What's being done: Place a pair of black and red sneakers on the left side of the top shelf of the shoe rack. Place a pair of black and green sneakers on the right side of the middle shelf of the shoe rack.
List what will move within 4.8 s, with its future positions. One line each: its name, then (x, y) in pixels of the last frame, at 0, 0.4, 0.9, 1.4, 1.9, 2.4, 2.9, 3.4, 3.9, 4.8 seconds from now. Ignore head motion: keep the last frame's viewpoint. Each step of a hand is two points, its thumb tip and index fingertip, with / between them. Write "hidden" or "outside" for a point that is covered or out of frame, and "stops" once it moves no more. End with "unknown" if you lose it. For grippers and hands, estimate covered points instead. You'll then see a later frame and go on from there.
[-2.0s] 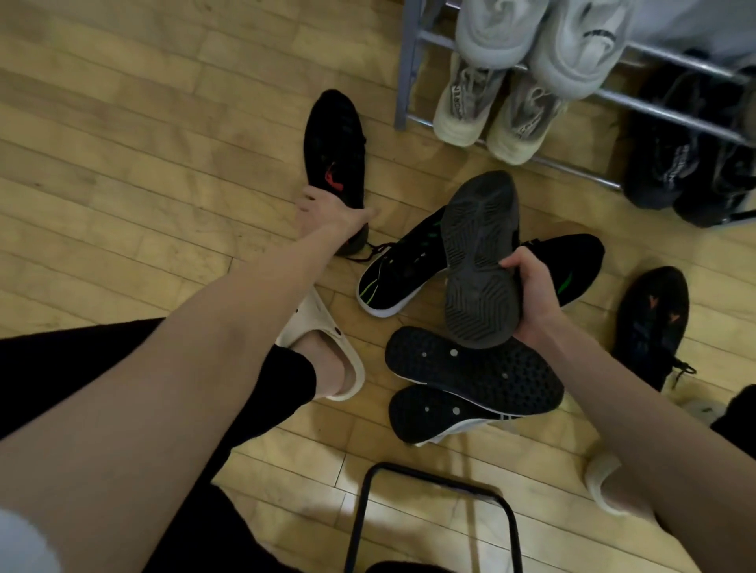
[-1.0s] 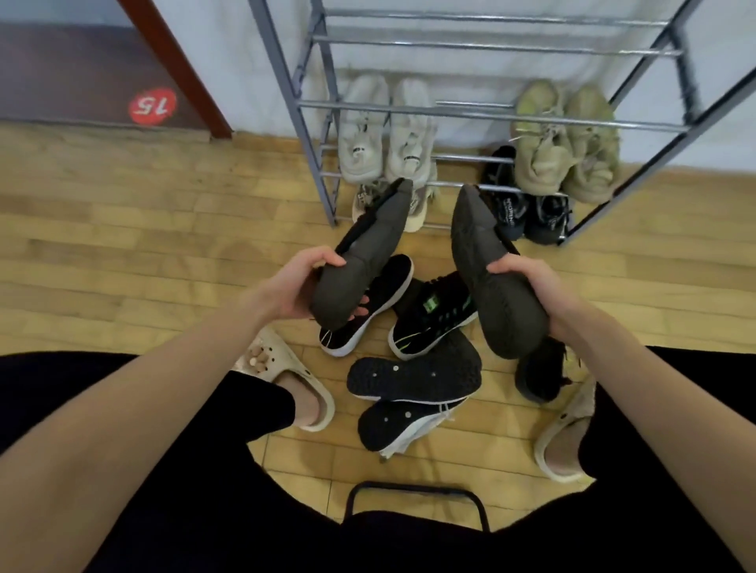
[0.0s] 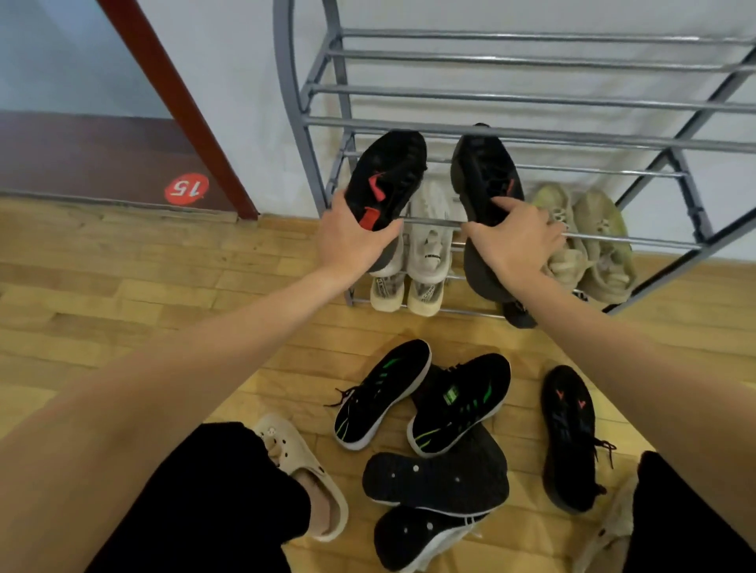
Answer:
black and red sneaker: (383, 189) (380, 152) (377, 156) (376, 161) (374, 174) stops
black and red sneaker: (488, 201) (471, 173) (441, 160) (438, 166) (432, 180) stops
black and green sneaker: (383, 393) (383, 393) (383, 393) (383, 393) (383, 393) (383, 393) (390, 382) (391, 380) (392, 385) (450, 356)
black and green sneaker: (459, 404) (459, 404) (459, 404) (459, 404) (459, 404) (459, 404) (462, 396) (463, 394) (484, 397) (611, 387)
left hand: (404, 214)/(360, 189) (404, 174)/(358, 159) (392, 213)/(357, 164) (375, 225)/(371, 189) (373, 250)/(352, 192) (401, 387)/(393, 357) (383, 438)/(356, 390) (381, 431)/(345, 390) (400, 410)/(369, 404) (419, 383)/(443, 396)
right hand: (469, 223)/(495, 196) (453, 189)/(476, 162) (426, 177)/(442, 165) (404, 227)/(431, 184) (414, 251)/(434, 191) (491, 426)/(501, 389) (417, 426)/(470, 406) (405, 410)/(470, 408) (457, 394)/(466, 403) (688, 470)/(627, 422)

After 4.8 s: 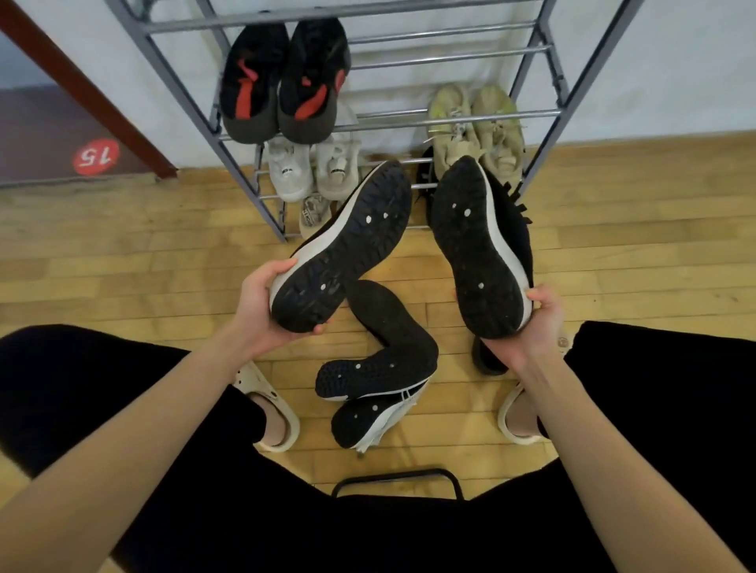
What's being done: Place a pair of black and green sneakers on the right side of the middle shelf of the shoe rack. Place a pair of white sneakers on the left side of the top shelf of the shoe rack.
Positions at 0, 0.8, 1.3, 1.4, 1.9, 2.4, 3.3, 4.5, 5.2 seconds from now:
black and green sneaker: (343, 246) (378, 147) (394, 85) (397, 85) (412, 64) (452, 44) (449, 89) stops
black and green sneaker: (482, 246) (520, 154) (522, 57) (518, 41) (518, 44) (524, 43) (514, 33) stops
white sneaker with black sole: (376, 373) (376, 373) (376, 373) (376, 373) (376, 373) (376, 373) (376, 373) (314, 347) (318, 341)
white sneaker with black sole: (376, 417) (376, 417) (376, 417) (376, 417) (376, 417) (376, 417) (376, 417) (384, 404) (393, 395)
left hand: (303, 265)/(331, 276) (356, 175)/(344, 171) (394, 109)/(360, 112) (399, 99)/(361, 106) (423, 86)/(384, 92) (480, 62)/(434, 75) (384, 326)/(375, 312) (309, 378)/(313, 353) (308, 375)/(319, 349)
right hand: (519, 285)/(493, 269) (516, 209)/(522, 171) (497, 104)/(529, 82) (496, 87)/(530, 70) (493, 100)/(527, 70) (516, 115)/(529, 79) (452, 348)/(437, 309) (391, 371)/(434, 375) (348, 402)/(375, 407)

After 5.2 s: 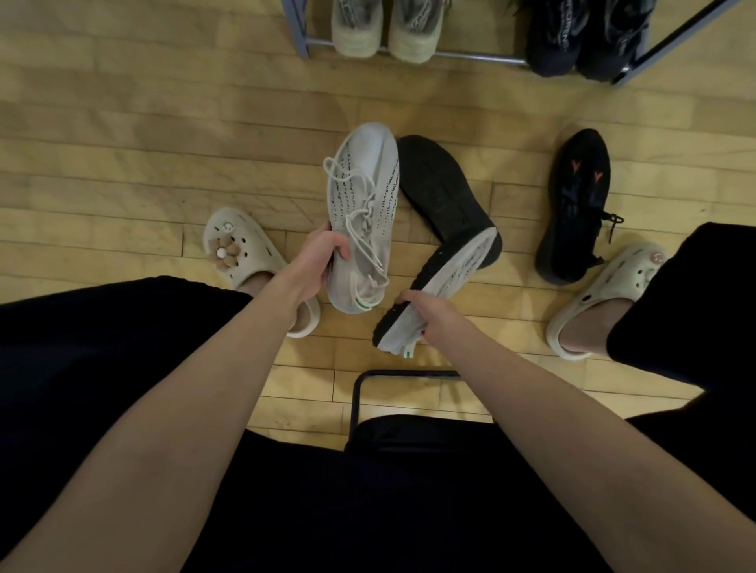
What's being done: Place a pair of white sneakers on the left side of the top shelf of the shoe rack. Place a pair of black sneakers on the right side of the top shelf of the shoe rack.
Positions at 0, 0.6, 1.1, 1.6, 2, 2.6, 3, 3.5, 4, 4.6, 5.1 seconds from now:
white sneaker with black sole: (361, 217) (397, 176) outside hidden hidden hidden hidden hidden hidden hidden hidden
white sneaker with black sole: (433, 291) (535, 211) (637, 32) hidden outside outside outside outside hidden hidden hidden
black sneaker with orange marks: (575, 206) (575, 206) (575, 206) (575, 206) (575, 206) (575, 206) (575, 206) (575, 206) (575, 206) (580, 202) (596, 192)
black sneaker with orange marks: (444, 195) (444, 195) (444, 195) (444, 195) (444, 195) (444, 195) (444, 195) (444, 195) (444, 195) (445, 196) (427, 205)
left hand: (348, 261)/(363, 229) (380, 214)/(395, 201) (395, 103)/outside unknown
right hand: (391, 298)/(417, 304) (542, 220)/(530, 215) (623, 167)/(717, 36) unknown

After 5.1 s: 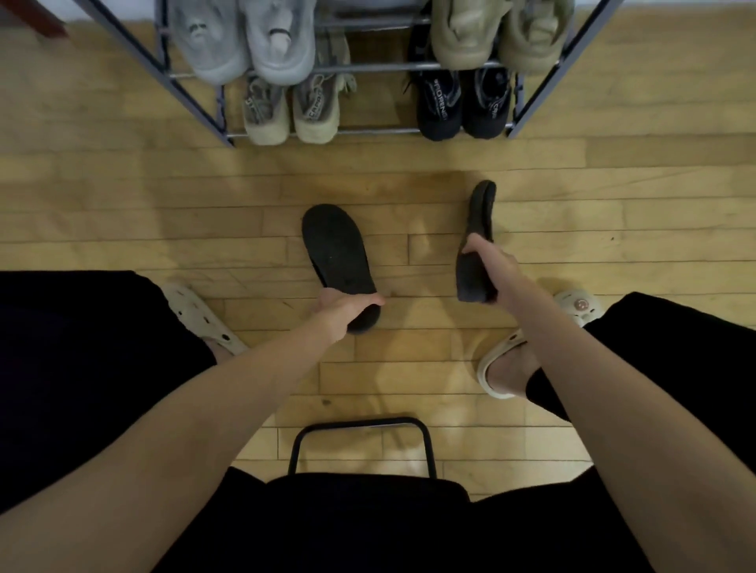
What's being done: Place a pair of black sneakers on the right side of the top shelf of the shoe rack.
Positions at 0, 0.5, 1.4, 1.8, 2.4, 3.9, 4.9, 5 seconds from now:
black sneaker with orange marks: (477, 242) (463, 256) (349, 257) (308, 252) (288, 258) (280, 260) (317, 244) (339, 237)
black sneaker with orange marks: (340, 265) (344, 240) (339, 341) (339, 341) (343, 279) (304, 219) (221, 252) (221, 250)
left hand: (388, 298)/(341, 297) (367, 276)/(335, 269) (327, 278)/(340, 308) (299, 310)/(304, 299) (280, 312)/(277, 298) (307, 291)/(307, 265) (232, 280)/(235, 270) (231, 273)/(235, 262)
right hand: (463, 245)/(469, 255) (493, 309)/(455, 273) (369, 307)/(370, 296) (363, 288)/(366, 289) (333, 308)/(365, 300) (295, 221)/(334, 210) (327, 249)/(338, 249) (350, 235)/(356, 233)

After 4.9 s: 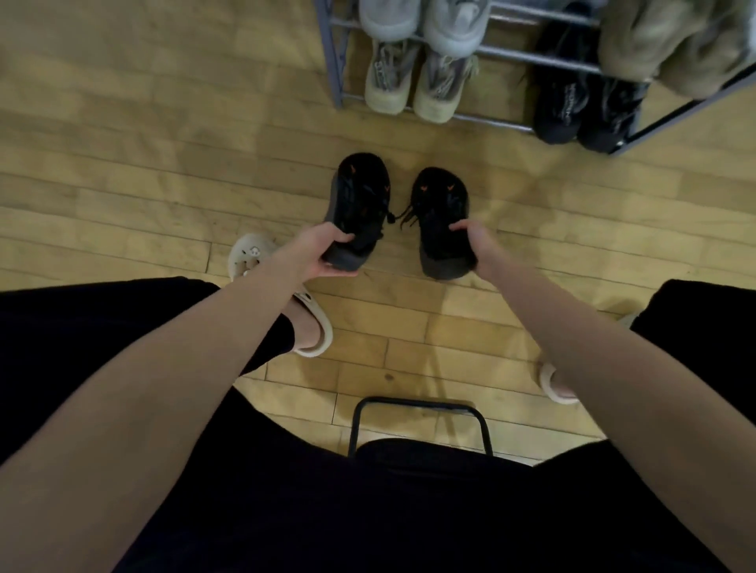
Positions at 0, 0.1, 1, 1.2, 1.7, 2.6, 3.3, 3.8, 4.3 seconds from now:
black sneaker with orange marks: (442, 222) (480, 219) hidden hidden outside outside outside stops
black sneaker with orange marks: (358, 210) (374, 208) hidden hidden hidden outside outside stops
left hand: (353, 241)/(348, 231) (366, 234)/(361, 223) unknown
right hand: (447, 228)/(447, 231) (488, 219)/(483, 218) unknown

